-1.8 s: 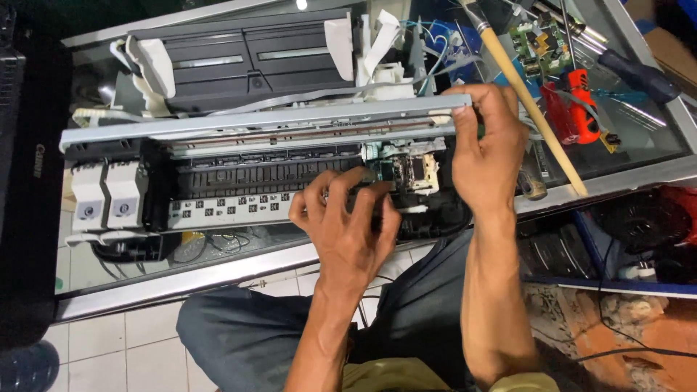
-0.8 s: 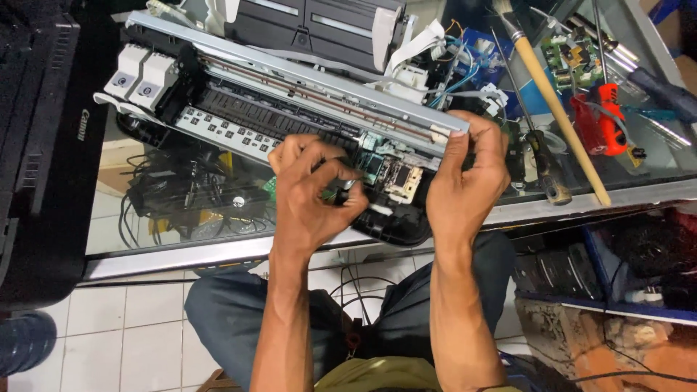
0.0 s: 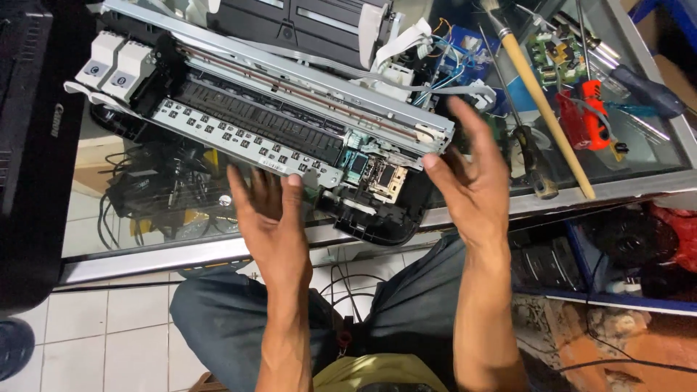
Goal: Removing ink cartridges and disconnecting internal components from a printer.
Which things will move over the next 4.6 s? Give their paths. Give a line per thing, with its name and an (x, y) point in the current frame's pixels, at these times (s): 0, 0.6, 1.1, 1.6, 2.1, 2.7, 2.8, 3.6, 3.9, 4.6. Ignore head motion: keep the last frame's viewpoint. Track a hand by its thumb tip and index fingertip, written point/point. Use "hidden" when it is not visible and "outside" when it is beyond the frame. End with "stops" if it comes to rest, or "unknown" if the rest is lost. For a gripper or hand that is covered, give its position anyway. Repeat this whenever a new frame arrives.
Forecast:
opened printer chassis: (278, 98) (278, 96) (267, 118) (277, 115) (264, 127) (258, 128) (259, 130) (249, 121) stops
bundle of blue and grey wires: (449, 63) (449, 63) (449, 63) (449, 63) (449, 63) (449, 63) (449, 63) (361, 228) (386, 206) (364, 188)
left hand: (301, 178)/(226, 168) (287, 176)/(230, 149) (251, 189)/(203, 140) (238, 186)/(212, 150) (209, 183)/(197, 120) (191, 178)/(177, 118) (191, 178)/(169, 122) (284, 259)/(283, 226) (332, 201)/(361, 160) (318, 193)/(328, 136)
right hand: (426, 154)/(448, 103) (404, 162)/(407, 135) (369, 206)/(384, 172) (337, 244)/(353, 207) (292, 274)/(307, 228) (333, 284)/(344, 234) (350, 273)/(356, 232) (354, 244)/(368, 233) (384, 249)/(446, 290) (373, 188)/(376, 176)

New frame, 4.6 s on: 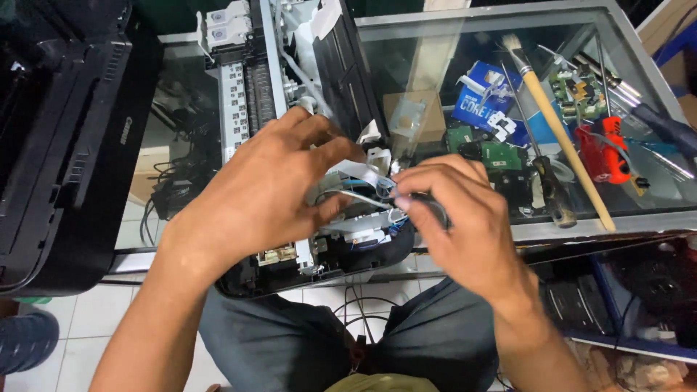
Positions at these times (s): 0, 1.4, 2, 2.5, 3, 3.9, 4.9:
bundle of blue and grey wires: (387, 201) (413, 218) (453, 209) (452, 180) (452, 189) (387, 252) (387, 252)
white flat ribbon cable: (359, 172) (359, 172) (359, 172) (359, 172) (359, 172) (325, 171) (309, 170)
left hand: (346, 203)/(358, 154) (367, 304)/(373, 282) (457, 278)/(462, 256) (481, 307)/(483, 267) (340, 304)/(338, 279) (259, 154)/(302, 157) (262, 166)/(296, 159)
right hand: (395, 203)/(399, 192) (444, 210)/(426, 172) (490, 215)/(467, 204) (485, 192)/(489, 185) (454, 209)/(451, 174) (325, 182)/(333, 159) (313, 171)/(318, 178)

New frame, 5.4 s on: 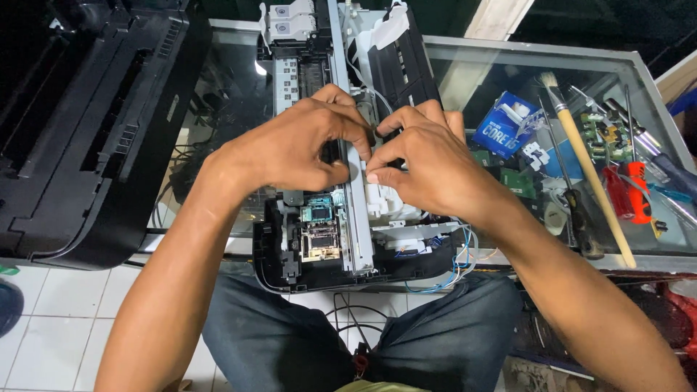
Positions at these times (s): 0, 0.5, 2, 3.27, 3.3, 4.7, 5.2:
white flat ribbon cable: (370, 174) (373, 177) (393, 172) (389, 170) (389, 170) (399, 177) (399, 172)
left hand: (338, 172)/(365, 166) (343, 170)/(362, 167) (359, 173)/(367, 170) (360, 174)/(360, 164) (361, 174)/(359, 163) (341, 165)/(368, 162) (363, 186)/(362, 183)
right hand: (370, 180)/(369, 179) (372, 179)/(368, 170) (370, 183)/(380, 180) (355, 180)/(368, 176) (355, 180)/(368, 176) (419, 194)/(415, 168) (401, 176)/(400, 167)

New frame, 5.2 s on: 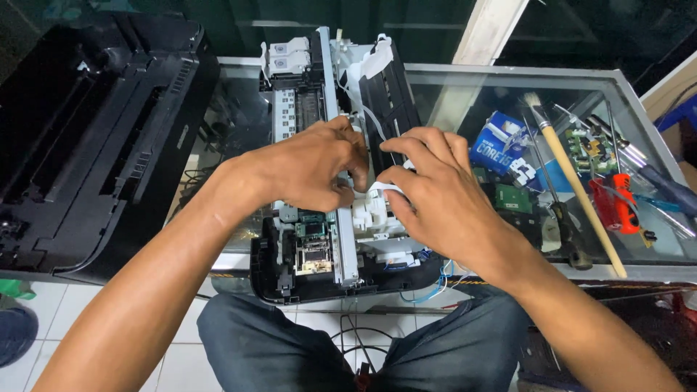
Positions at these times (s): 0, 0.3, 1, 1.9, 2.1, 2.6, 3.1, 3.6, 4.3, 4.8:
white flat ribbon cable: (383, 188) (381, 182) (379, 185) (383, 192) (382, 180) (382, 180) (379, 184) (379, 201) (379, 220) (368, 214)
left hand: (352, 202)/(352, 200) (361, 198)/(355, 197) (350, 188)/(360, 197) (351, 196)/(354, 198) (354, 198)/(356, 196) (357, 196)/(359, 195) (343, 192)/(355, 193) (339, 192)/(355, 193) (346, 207)/(355, 203) (347, 203)/(360, 200)
right hand: (385, 192)/(385, 184) (380, 185)/(379, 177) (380, 192)/(376, 177) (369, 206)/(373, 193) (367, 188)/(370, 188) (366, 195)/(369, 193) (365, 197)/(371, 202) (365, 217)/(368, 210) (395, 198)/(376, 205) (375, 228)/(378, 212)

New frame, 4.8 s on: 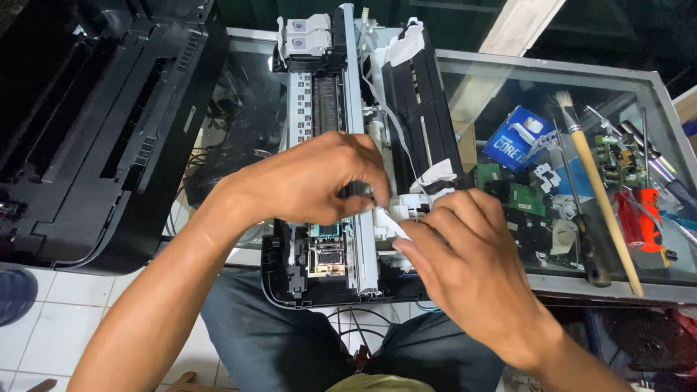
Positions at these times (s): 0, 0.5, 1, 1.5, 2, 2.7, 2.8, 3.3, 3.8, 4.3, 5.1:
white flat ribbon cable: (392, 225) (395, 242) (420, 252) (404, 221) (401, 221) (398, 227) (396, 228) (398, 229) (394, 225) (391, 227) (406, 235)
left hand: (369, 210)/(384, 209) (362, 216)/(387, 214) (380, 236)/(384, 224) (383, 224)/(400, 212) (384, 227)/(391, 212) (384, 226)/(402, 219) (381, 225)/(400, 220) (378, 227)/(389, 220) (368, 216)/(383, 219) (376, 228)/(385, 221) (372, 222)/(383, 216)
right hand: (399, 241)/(404, 224) (419, 248)/(400, 227) (412, 273)/(407, 240) (425, 235)/(416, 232) (421, 241)/(412, 237) (433, 235)/(413, 238) (435, 232)/(414, 236) (406, 244)/(410, 231) (420, 225)/(400, 227) (408, 231)/(397, 230) (402, 233)/(385, 233)

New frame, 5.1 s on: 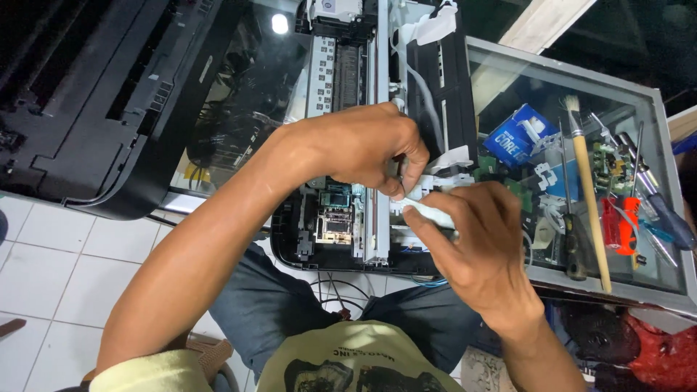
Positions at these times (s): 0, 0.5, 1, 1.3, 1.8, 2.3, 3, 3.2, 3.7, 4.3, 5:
white flat ribbon cable: (425, 212) (409, 213) (406, 206) (416, 215) (430, 190) (439, 190) (430, 196) (429, 198) (432, 179) (431, 170) (407, 177)
left hand: (391, 196)/(404, 192) (387, 185)/(410, 185) (381, 183)/(403, 186) (386, 175)/(407, 183) (386, 170)/(403, 179) (390, 161)/(405, 168) (417, 163)/(412, 179) (415, 173)/(411, 183) (397, 191)/(405, 184) (404, 176)/(405, 175) (387, 161)/(395, 177)
right hand: (421, 210)/(408, 208) (413, 242)/(412, 217) (422, 233)/(418, 213) (423, 233)/(423, 213) (455, 201)/(449, 192) (462, 192)/(453, 180) (453, 206)/(444, 192) (453, 207)/(445, 193) (449, 180)/(448, 165) (441, 188)/(462, 161) (414, 172)/(404, 161)

